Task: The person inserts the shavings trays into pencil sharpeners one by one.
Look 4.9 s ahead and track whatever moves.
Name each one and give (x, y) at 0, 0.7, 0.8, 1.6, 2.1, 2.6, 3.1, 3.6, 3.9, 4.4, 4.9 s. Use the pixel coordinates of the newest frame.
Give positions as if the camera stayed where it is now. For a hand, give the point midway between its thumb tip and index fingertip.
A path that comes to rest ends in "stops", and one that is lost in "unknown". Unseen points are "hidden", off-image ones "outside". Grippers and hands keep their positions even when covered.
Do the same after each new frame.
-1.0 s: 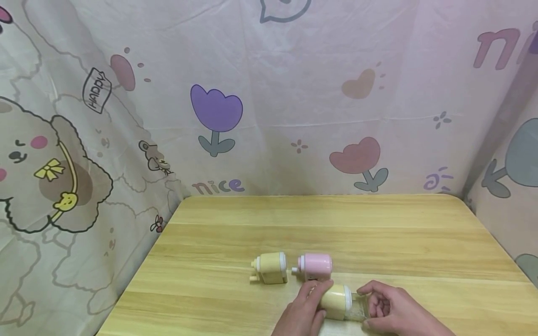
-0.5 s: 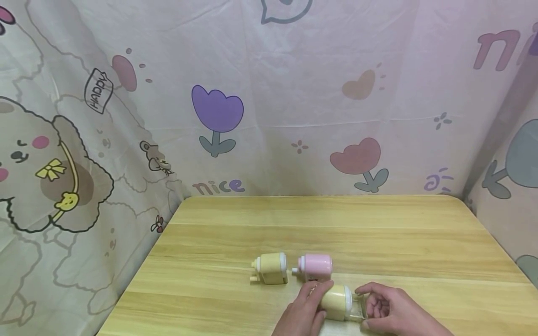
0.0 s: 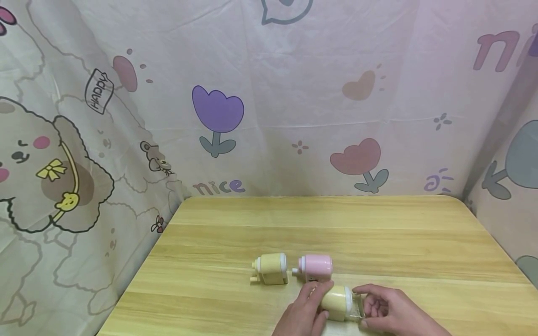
right hand: (354, 312) (349, 311) (349, 311) (348, 310) (344, 313) (343, 312) (342, 313) stops

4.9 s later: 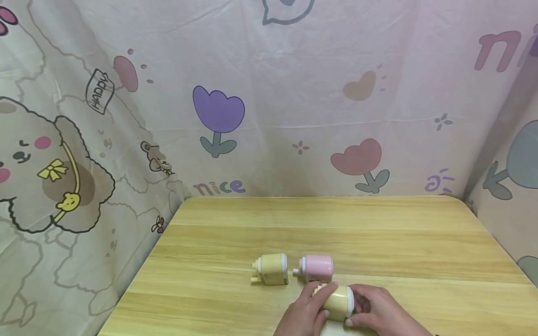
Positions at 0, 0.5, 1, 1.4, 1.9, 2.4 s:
yellow pencil sharpener: (336, 302) (336, 302) (337, 303) (362, 296) (369, 275) hidden
left hand: (330, 302) (330, 303) (331, 302) (353, 293) (361, 271) unknown
right hand: (339, 314) (340, 316) (354, 308) (373, 289) (381, 285) unknown

